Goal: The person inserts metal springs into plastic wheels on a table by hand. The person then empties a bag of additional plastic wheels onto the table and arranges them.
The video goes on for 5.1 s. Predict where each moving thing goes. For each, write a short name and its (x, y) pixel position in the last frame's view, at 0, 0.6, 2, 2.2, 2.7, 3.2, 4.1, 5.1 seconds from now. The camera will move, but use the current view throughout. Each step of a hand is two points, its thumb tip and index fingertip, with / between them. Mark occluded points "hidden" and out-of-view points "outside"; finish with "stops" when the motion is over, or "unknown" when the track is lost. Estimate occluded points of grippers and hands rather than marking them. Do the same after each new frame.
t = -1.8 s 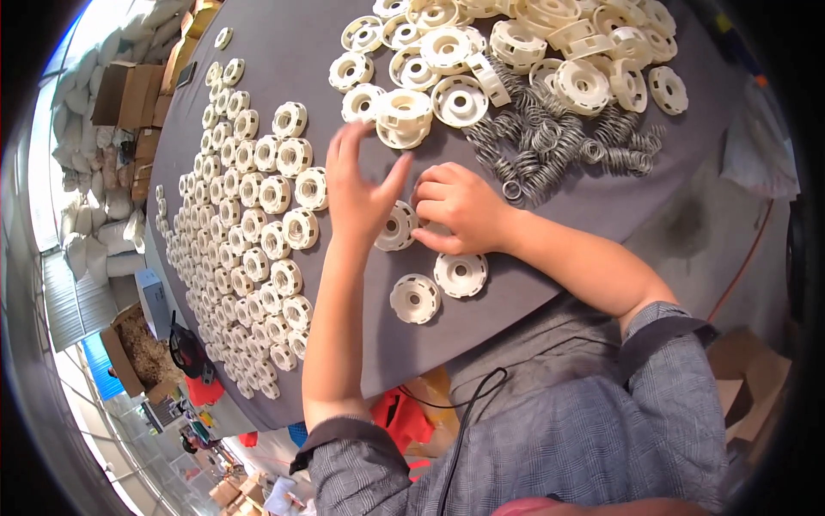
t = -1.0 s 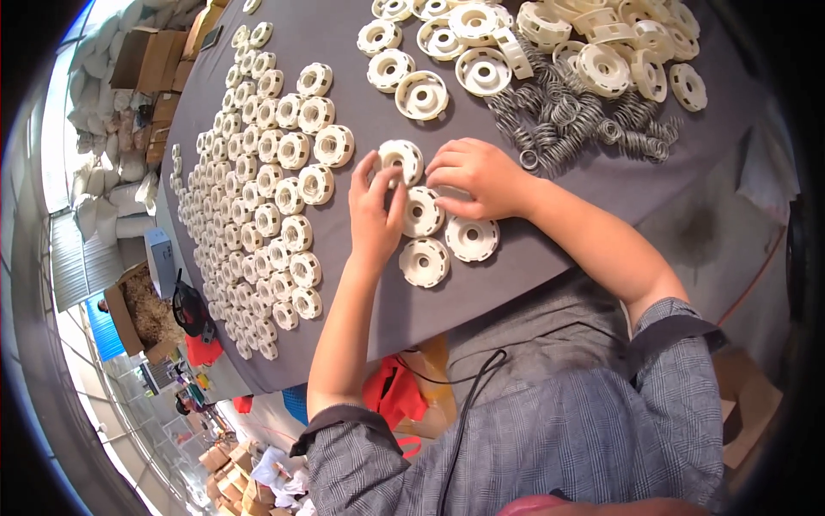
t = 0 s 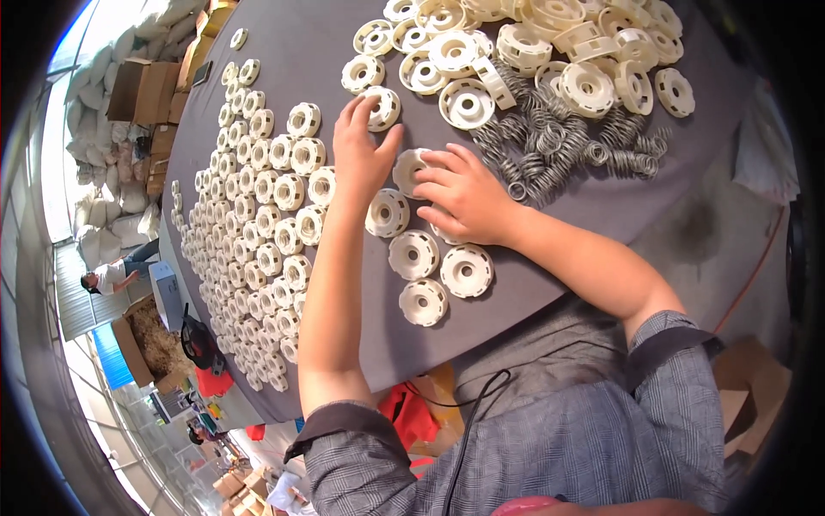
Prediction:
white plastic wheel: (423, 302) (423, 302) (423, 302) (423, 302) (423, 302) (421, 297) (410, 278) (410, 278)
white plastic wheel: (414, 254) (414, 254) (414, 254) (414, 254) (414, 254) (414, 254) (414, 254) (398, 233)
white plastic wheel: (385, 213) (385, 213) (385, 213) (385, 213) (385, 213) (385, 213) (385, 213) (365, 196)
white plastic wheel: (378, 108) (381, 155) stops
white plastic wheel: (362, 74) (363, 71) hidden hidden (367, 118) stops
white plastic wheel: (374, 37) (374, 37) (376, 75) stops
white plastic wheel: (423, 72) (423, 72) (427, 72) (424, 78) (336, 237) (372, 254) (357, 242) (357, 242)
white plastic wheel: (465, 103) (465, 103) (465, 103) (465, 103) (465, 103) (465, 103) (442, 111) hidden
left hand: (389, 125)/(378, 105) (375, 78)/(347, 56) (418, 100)/(412, 79) (416, 103)/(413, 93) (311, 249)/(322, 234) (447, 308)/(383, 260) (426, 136)/(427, 129) (404, 230)/(387, 201)
right hand: (422, 215)/(422, 193) (418, 223)/(418, 197) (416, 237)/(418, 203) (417, 229)/(419, 196) (426, 207)/(418, 184) (464, 290)/(444, 227) (586, 229)/(570, 211) (497, 230)/(485, 223)

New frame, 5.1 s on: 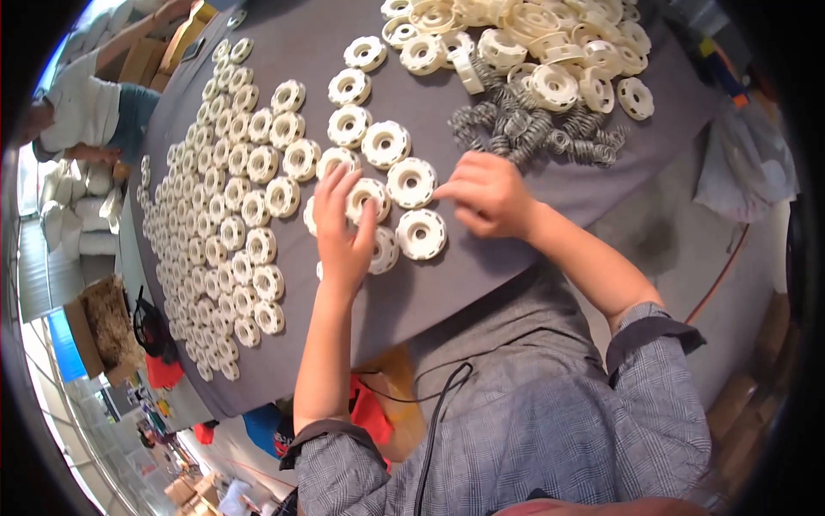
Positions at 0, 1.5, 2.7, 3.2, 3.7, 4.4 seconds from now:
white plastic wheel: hidden (400, 85) (394, 68) (375, 65) stops
white plastic wheel: hidden hidden (425, 26) (408, 24) (376, 38) (355, 37)
left hand: (371, 203)/(358, 173) (401, 99)/(410, 58) (412, 100)/(401, 55) (395, 36)/(395, 33) (404, 62)/(399, 40) (377, 163)/(343, 105)
right hand: (460, 205)/(449, 195) (422, 164)/(433, 154) (418, 169)/(428, 162) (416, 174)/(429, 168) unknown

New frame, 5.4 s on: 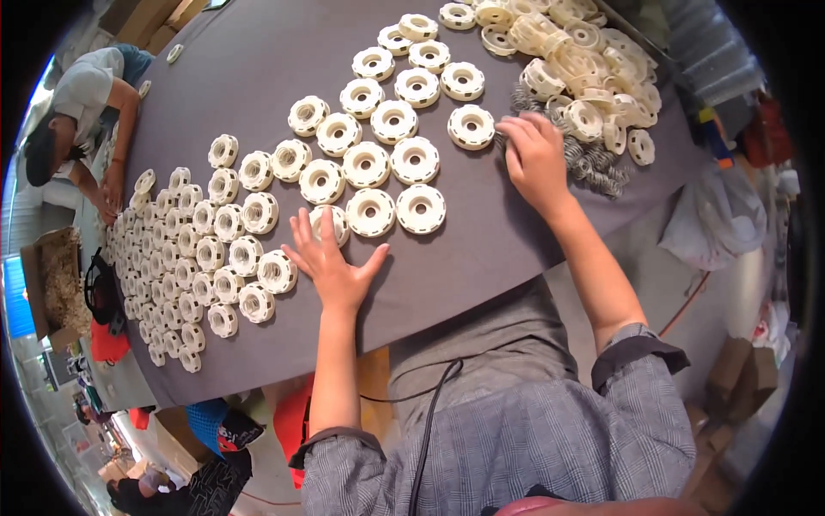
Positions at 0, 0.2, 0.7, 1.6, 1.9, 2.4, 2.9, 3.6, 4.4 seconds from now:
white plastic wheel: (370, 212) (370, 212) (370, 212) (370, 212) (373, 218) (375, 252) (369, 258) (359, 263) (359, 263)
white plastic wheel: (420, 209) (420, 209) (420, 209) (420, 209) (420, 209) (420, 209) (420, 209) (425, 218) (431, 229)
white plastic wheel: (366, 165) (366, 165) (366, 165) (366, 165) (366, 165) (348, 213) (338, 221) (328, 227) (328, 227)
white plastic wheel: (414, 160) (414, 160) (414, 160) (414, 160) (414, 160) (414, 160) (414, 160) (404, 189) (408, 201)
white plastic wheel: (327, 226) (326, 227) (333, 231) (331, 232) (331, 235) (328, 263) (317, 263) (312, 271) (312, 271)
white plastic wheel: (470, 126) (470, 126) (470, 126) (470, 126) (470, 126) (470, 126) (451, 135) (426, 147) (436, 163)
white plastic wheel: (429, 55) (429, 55) (429, 55) hidden hidden (378, 82) (372, 74) stops
white plastic wheel: (462, 81) (462, 81) (462, 81) (462, 81) (445, 90) (420, 102) (401, 101) (374, 107) (374, 107)
white plastic wheel: (418, 27) (418, 27) (418, 29) (368, 68) (368, 72) (335, 100) stops
left hand: (385, 249)/(326, 210) (389, 256)/(331, 216) (395, 261)/(339, 219) (405, 266)/(355, 222) (444, 245)/(410, 192) (433, 258)/(395, 207) (404, 267)/(344, 226) (465, 250)/(449, 200) (459, 255)/(446, 218)
right hand: (503, 155)/(499, 130) (481, 116)/(485, 84) (411, 40)/(409, 10) (359, 50)/(349, 36) (382, 72)/(376, 51) (383, 86)/(378, 55) (407, 156)/(406, 103) (431, 148)/(432, 92) (445, 26)/outside

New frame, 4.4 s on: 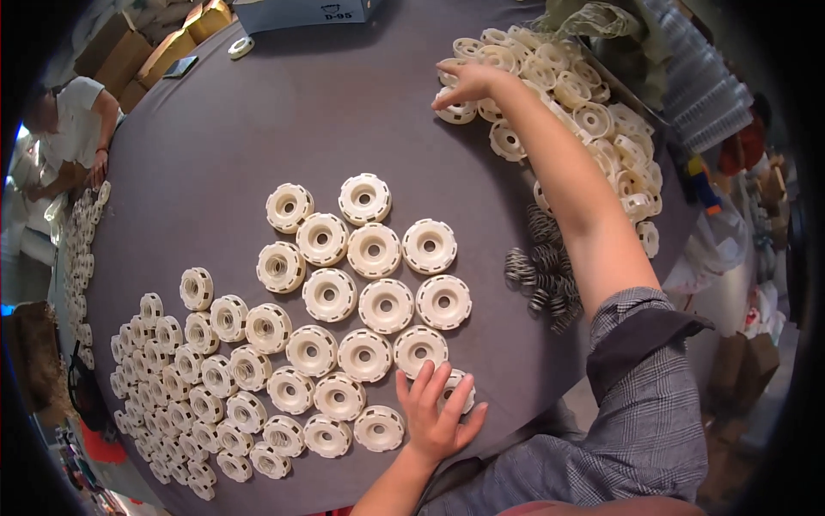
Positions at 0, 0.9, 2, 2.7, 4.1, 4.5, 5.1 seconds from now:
white plastic wheel: hidden (492, 244) (502, 343) stops
white plastic wheel: hidden (429, 217) (430, 208) (483, 257) stops
white plastic wheel: hidden (431, 172) (431, 172) (387, 125) (383, 150) (374, 156) (359, 171)
right hand: (436, 113)/(440, 67) (493, 229)/(470, 214) (454, 217)/(450, 210) (411, 113)/(416, 107) (473, 194)/(458, 152) (381, 207)/(376, 157) (486, 215)/(486, 180)

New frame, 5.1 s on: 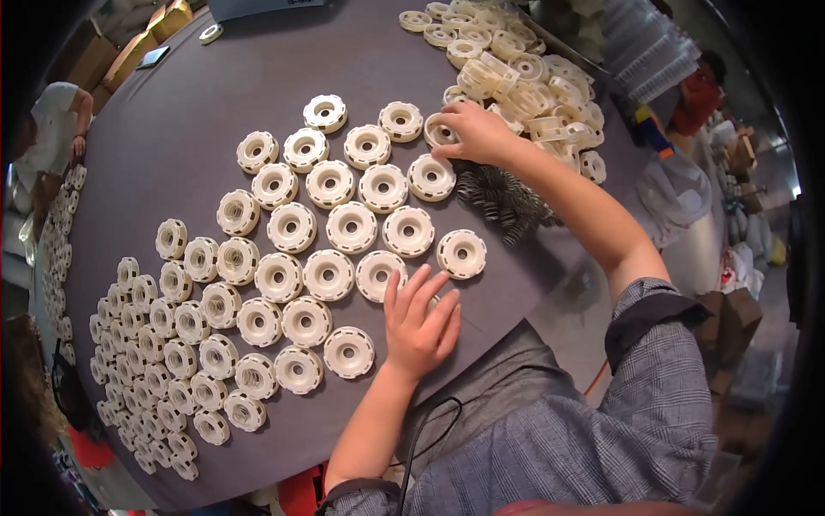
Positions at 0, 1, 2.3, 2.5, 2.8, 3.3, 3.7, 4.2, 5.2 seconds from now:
white plastic wheel: (442, 132) (360, 92) (360, 100) stops
white plastic wheel: hidden hidden (456, 91) (453, 89) (399, 81) (397, 88) stops
white plastic wheel: hidden hidden hidden hidden hidden (465, 85) (439, 98) stops
white plastic wheel: hidden hidden hidden hidden hidden hidden (485, 77) (483, 77) (496, 286)
right hand: (437, 150)/(435, 122) (393, 76)/(381, 72) (466, 106)/(453, 89) (459, 103)/(443, 73) (400, 92)/(397, 66) (466, 103)/(447, 70) (468, 85)/(460, 61) (484, 84)/(478, 82) (484, 317)/(491, 266)

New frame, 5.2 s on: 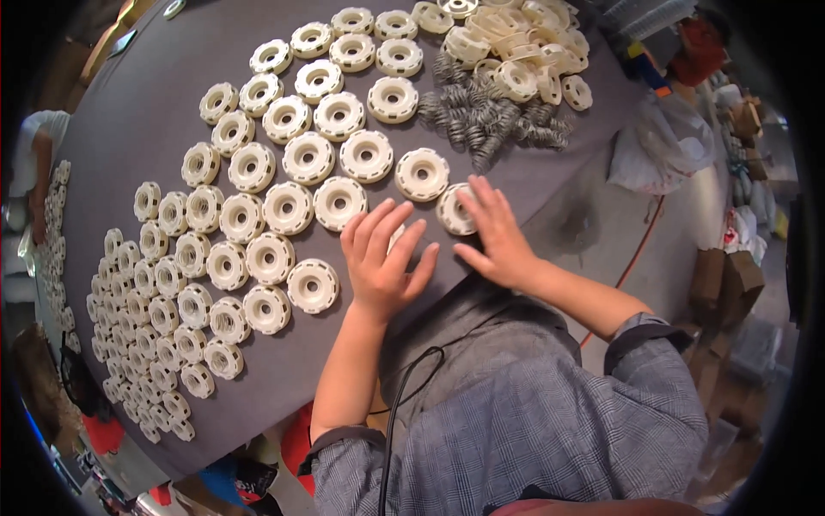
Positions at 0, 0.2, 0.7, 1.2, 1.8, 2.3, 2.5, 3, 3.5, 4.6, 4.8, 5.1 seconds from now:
white plastic wheel: (391, 243) (386, 242) (379, 237) (385, 238) (383, 239) (381, 239) (381, 240) (367, 246) stops
white plastic wheel: (421, 174) (401, 164) stops
white plastic wheel: (460, 209) (433, 205) (430, 209) (430, 209) (430, 209) (430, 209) (430, 209) (415, 206) (408, 206) stops
white plastic wheel: hidden (465, 45) (463, 45) (498, 207) (454, 170) stops
white plastic wheel: hidden hidden hidden (451, 52) (451, 52) (452, 27) (497, 103) (462, 203) (457, 180) (464, 208) stops
left hand: (422, 243)/(416, 223) (412, 242)/(408, 224) (402, 235)/(404, 219) (411, 234)/(409, 218) (420, 238)/(422, 226) (413, 235)/(415, 222) (403, 232)/(397, 216) (437, 235)/(419, 201) (429, 238)/(421, 211) (420, 236)/(418, 218) (424, 240)/(424, 223) (430, 239)/(427, 222)
right hand: (456, 247)/(459, 191) (429, 228)/(426, 176) (482, 53)/(445, 28) (490, 224)/(484, 184) (459, 110)/(446, 74) (469, 46)/(444, 12) (506, 141)/(490, 75) (453, 229)/(448, 183) (450, 158)/(432, 120) (458, 180)/(455, 134) (433, 43)/(422, 7) (431, 20)/outside

